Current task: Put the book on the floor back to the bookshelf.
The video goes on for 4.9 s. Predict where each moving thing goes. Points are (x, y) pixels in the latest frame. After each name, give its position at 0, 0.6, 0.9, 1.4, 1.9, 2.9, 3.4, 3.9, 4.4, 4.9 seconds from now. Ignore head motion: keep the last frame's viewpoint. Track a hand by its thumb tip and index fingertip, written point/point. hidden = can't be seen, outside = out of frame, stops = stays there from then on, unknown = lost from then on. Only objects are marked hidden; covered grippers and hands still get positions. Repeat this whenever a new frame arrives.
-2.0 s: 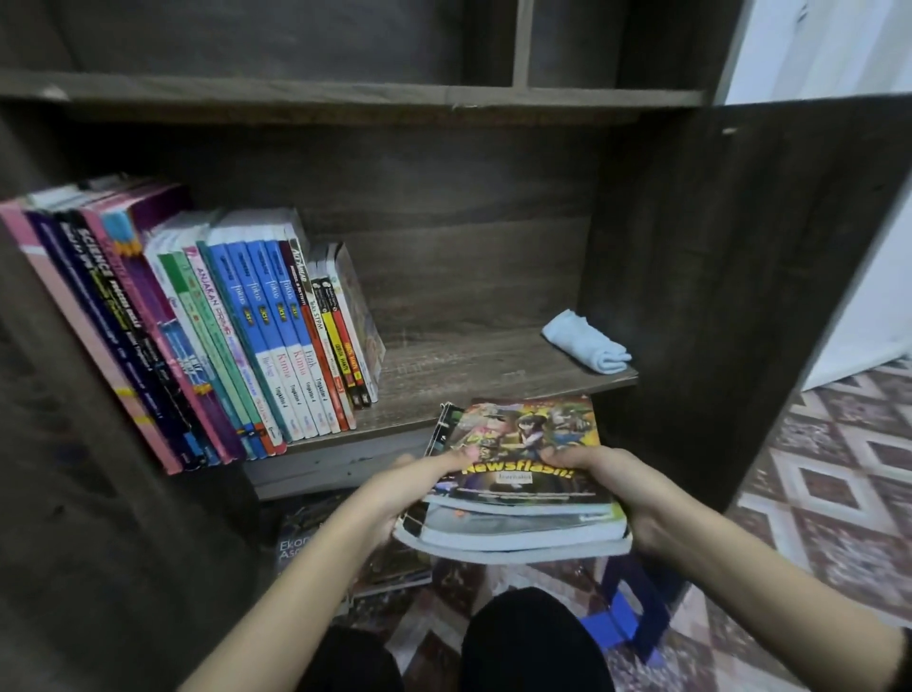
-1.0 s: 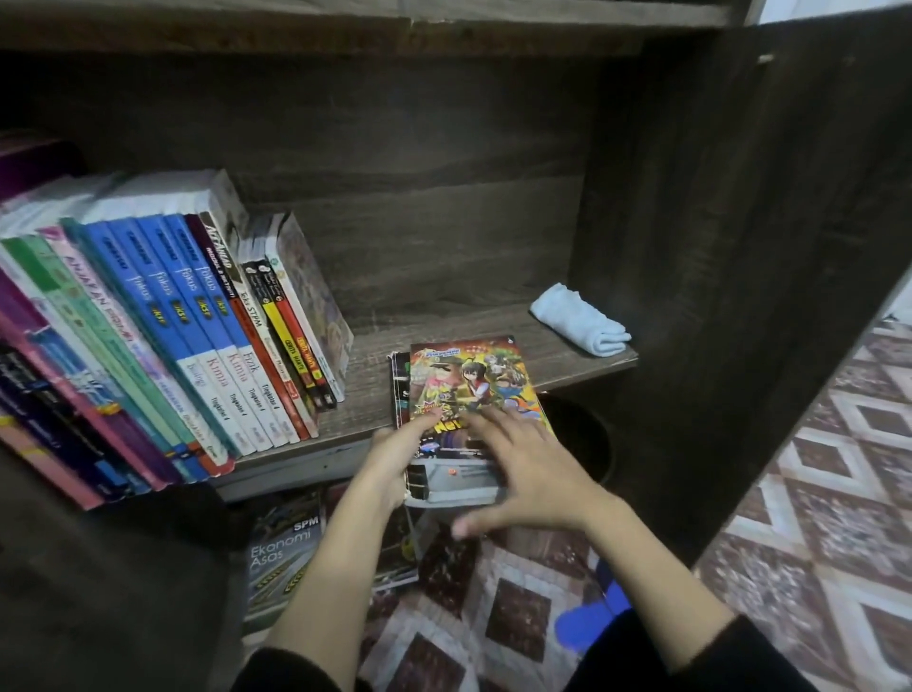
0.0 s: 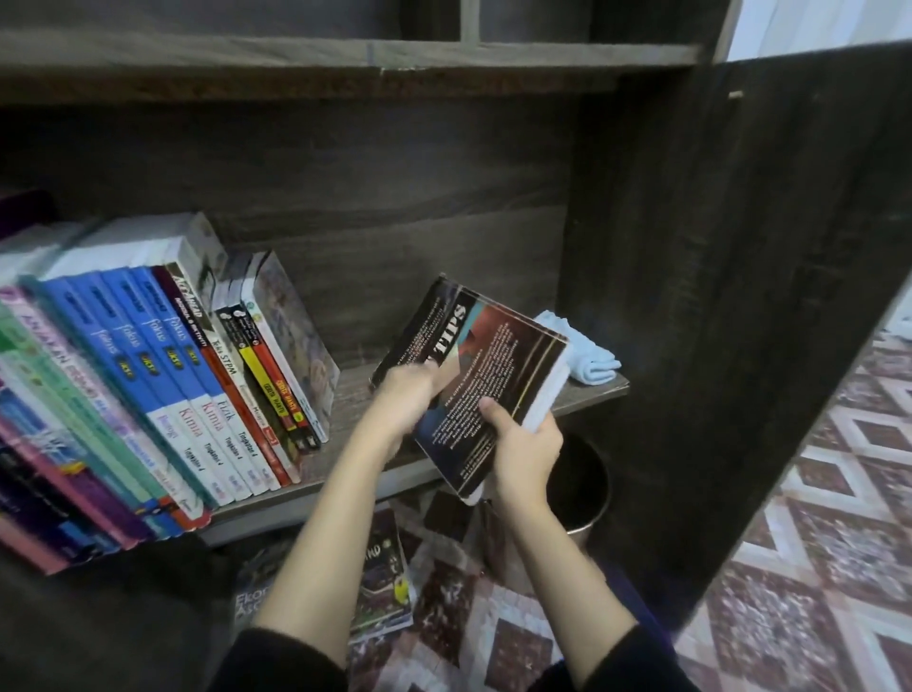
black Hot Tips book: (470, 382) (484, 401) (483, 403) (477, 400) (472, 403) (264, 332) (269, 318) (274, 318) (269, 319) (278, 310)
thick comic book with green-tipped spine: (549, 392) (503, 473) (504, 475) (498, 414) (498, 414) (498, 414) (498, 414) (498, 414) (498, 414) (502, 407)
left hand: (437, 355)/(451, 375) (453, 431)/(454, 431) (452, 432)/(453, 429) (453, 434)/(454, 429) (422, 431)/(432, 432) (311, 332)/(229, 251) (287, 329)/(210, 243) (278, 323)/(228, 299) (277, 321)/(236, 321) (347, 355)/(344, 347)
right hand: (480, 400)/(499, 396) (491, 422)/(520, 442) (495, 418)/(605, 422) (507, 414)/(581, 401) (503, 395)/(538, 403) (339, 461)/(330, 371) (296, 448)/(299, 355) (308, 462)/(321, 392) (309, 453)/(323, 392) (447, 389)/(442, 377)

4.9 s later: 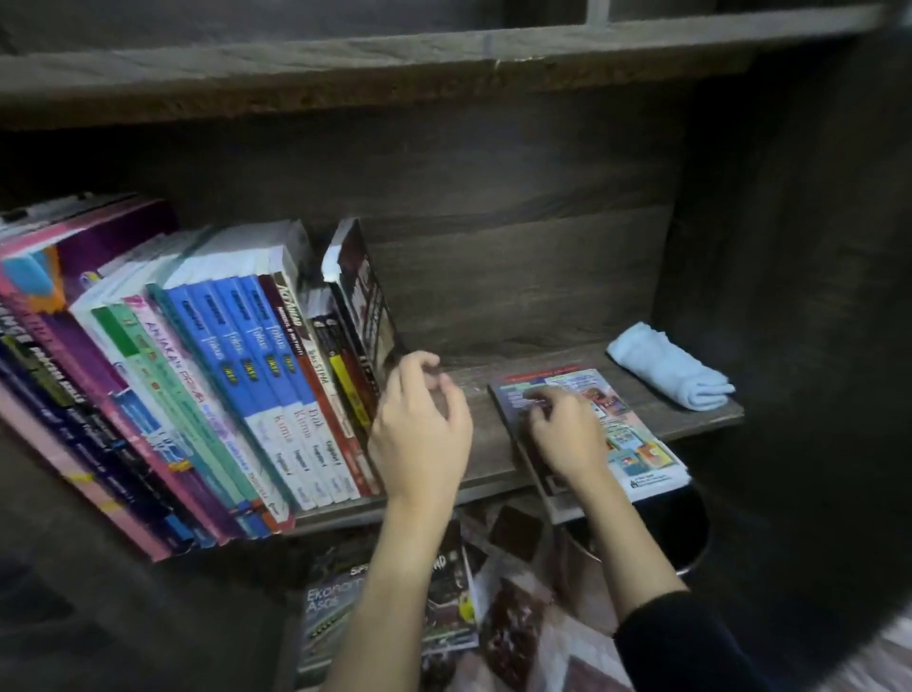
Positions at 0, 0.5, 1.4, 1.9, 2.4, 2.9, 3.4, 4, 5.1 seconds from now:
black Hot Tips book: (365, 314) (365, 314) (365, 314) (365, 314) (365, 314) (367, 280) (371, 265) (355, 304) (291, 386)
thick comic book with green-tipped spine: (598, 432) (570, 437) (491, 339) (409, 343) (402, 349) (399, 341) (397, 330) (395, 330) (387, 343)
left hand: (440, 370)/(436, 360) (568, 455)/(537, 482) (494, 311)/(439, 266) (430, 352)/(402, 275) (406, 360)/(370, 298) (396, 357)/(363, 296) (378, 347)/(351, 294) (377, 380)/(339, 309) (375, 401)/(316, 335)
right hand: (536, 407)/(529, 393) (587, 418)/(644, 424) (498, 405)/(510, 350) (407, 437)/(417, 379) (423, 450)/(413, 385) (424, 444)/(415, 387) (405, 418)/(409, 369) (417, 427)/(415, 370) (408, 417)/(408, 377)

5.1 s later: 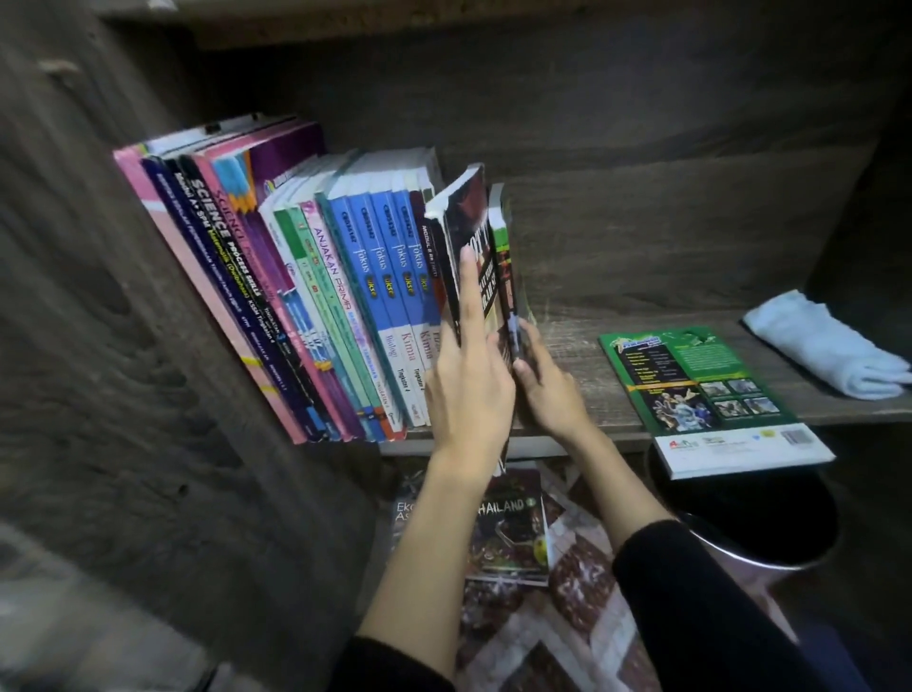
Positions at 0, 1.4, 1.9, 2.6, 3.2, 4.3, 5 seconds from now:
black Hot Tips book: (467, 278) (239, 402) (429, 301) (464, 263) (459, 253) (475, 194) (475, 194)
thick comic book with green-tipped spine: (506, 278) (507, 293) (522, 273) (525, 274) (515, 264) (506, 281) (509, 276)
thin white-spined illustrated book: hidden hidden hidden hidden hidden (491, 269) (487, 211)
left hand: (497, 329)/(457, 253) (298, 378)/(125, 204) (436, 327)/(387, 151) (470, 341)/(450, 251) (478, 306)/(430, 261) (479, 344)/(451, 302) (488, 266)/(483, 244)
right hand: (514, 356)/(518, 318) (450, 267)/(455, 225) (489, 267)/(490, 221) (488, 268)/(494, 224) (476, 269)/(487, 224) (510, 383)/(522, 325) (512, 378)/(523, 333)

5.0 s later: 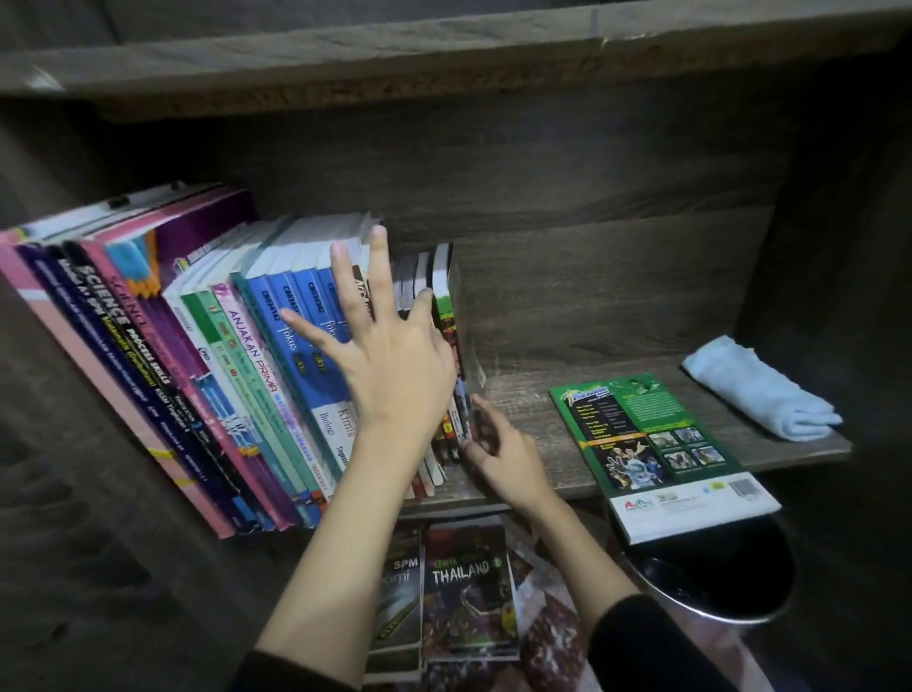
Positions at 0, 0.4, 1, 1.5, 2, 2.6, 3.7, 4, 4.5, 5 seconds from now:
thick comic book with green-tipped spine: (455, 335) (453, 317) (448, 328) (469, 296) stops
Newsflash comic with green back cover: (660, 452) (660, 452) (660, 452) (660, 452) (660, 452) hidden (656, 455) (654, 456) (639, 444) (572, 334)
thin white-spined illustrated book: (423, 278) (430, 310) (439, 386) (459, 442) (542, 296) (486, 337) (465, 274) stops
left hand: (427, 333)/(422, 310) (457, 364)/(443, 344) (443, 373)/(396, 311) (424, 348)/(393, 320) (535, 309)/(518, 231) (490, 324)/(450, 276) (560, 381)/(540, 389) (619, 462)/(582, 493) (567, 432)/(564, 455) (528, 290)/(499, 246)
right hand: (463, 442)/(472, 392) (476, 439)/(467, 391) (482, 436)/(469, 391) (476, 540)/(475, 428) (508, 438)/(526, 359) (467, 410)/(471, 351) (651, 405)/(646, 394) (674, 438)/(734, 429) (653, 463)/(672, 431) (567, 404)/(580, 357)

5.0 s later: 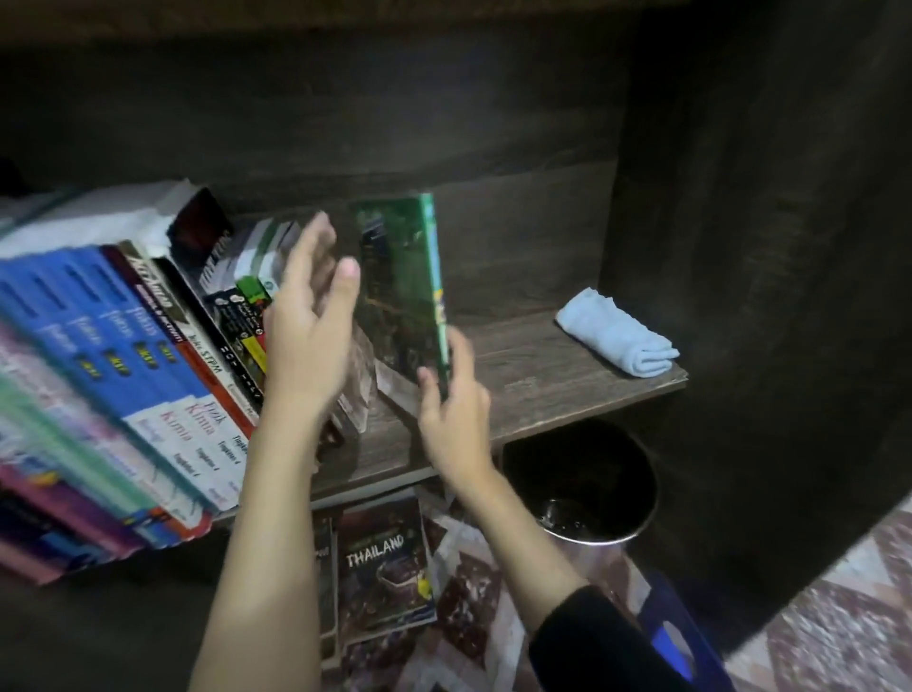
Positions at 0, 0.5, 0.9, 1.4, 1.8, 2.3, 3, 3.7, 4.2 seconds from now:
thick comic book with green-tipped spine: (254, 278) (254, 278) (254, 278) (254, 278) (254, 278) (232, 271) (223, 354) (167, 434) (70, 485)
Newsflash comic with green back cover: (403, 300) (318, 334) (322, 329) (313, 325) (317, 326) (281, 331) (290, 337) (280, 350) (276, 369)
left hand: (356, 256)/(323, 210) (331, 329)/(267, 241) (272, 337)/(253, 246) (248, 313)/(244, 204) (213, 322)/(211, 281) (227, 330)/(240, 253) (210, 317)/(202, 305) (135, 384)/(86, 357) (7, 422)/outside
right hand: (429, 371)/(438, 323) (346, 427)/(342, 360) (355, 433)/(356, 378) (356, 430)/(361, 376) (341, 408)/(354, 354) (291, 308)/(262, 256) (286, 294)/(280, 262) (288, 303)/(245, 253) (227, 292)/(235, 263)

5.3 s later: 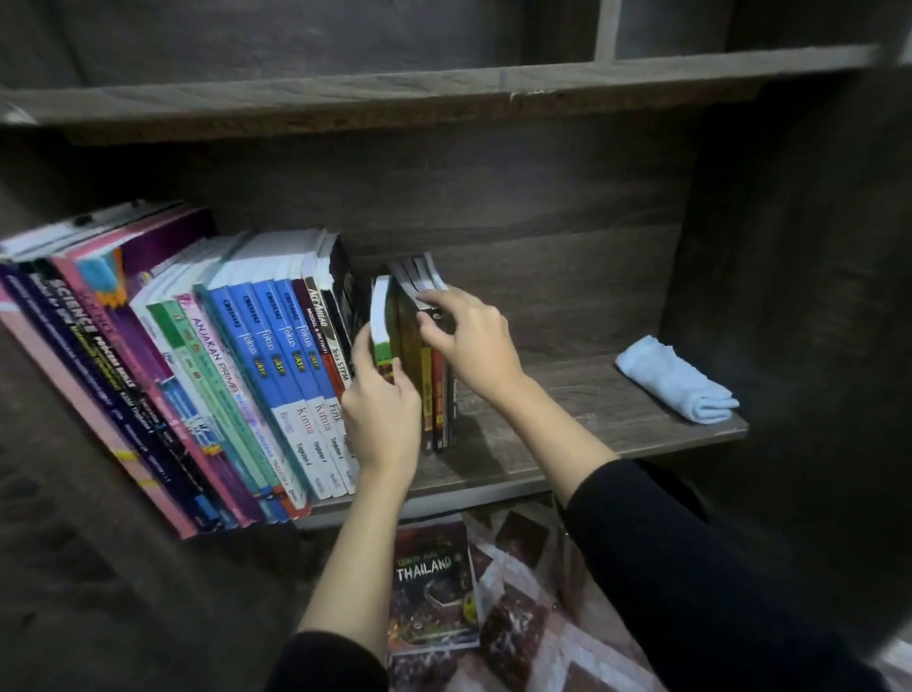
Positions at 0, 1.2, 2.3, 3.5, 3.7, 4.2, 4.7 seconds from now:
thick comic book with green-tipped spine: (390, 350) (360, 343) (349, 339) stops
Newsflash comic with green back cover: (445, 342) (413, 347) (417, 350) (412, 332) (408, 343) (397, 347) (279, 359)
left hand: (388, 359)/(358, 324) (397, 410)/(346, 357) (390, 441)/(361, 360) (434, 365)/(403, 311) (420, 373)/(392, 355) (393, 361)/(383, 359) (265, 341)/(254, 340)
right hand: (420, 315)/(418, 295) (395, 443)/(425, 375) (425, 454)/(428, 376) (434, 458)/(438, 415) (430, 466)/(434, 419) (458, 474)/(429, 396) (366, 333)/(352, 287)

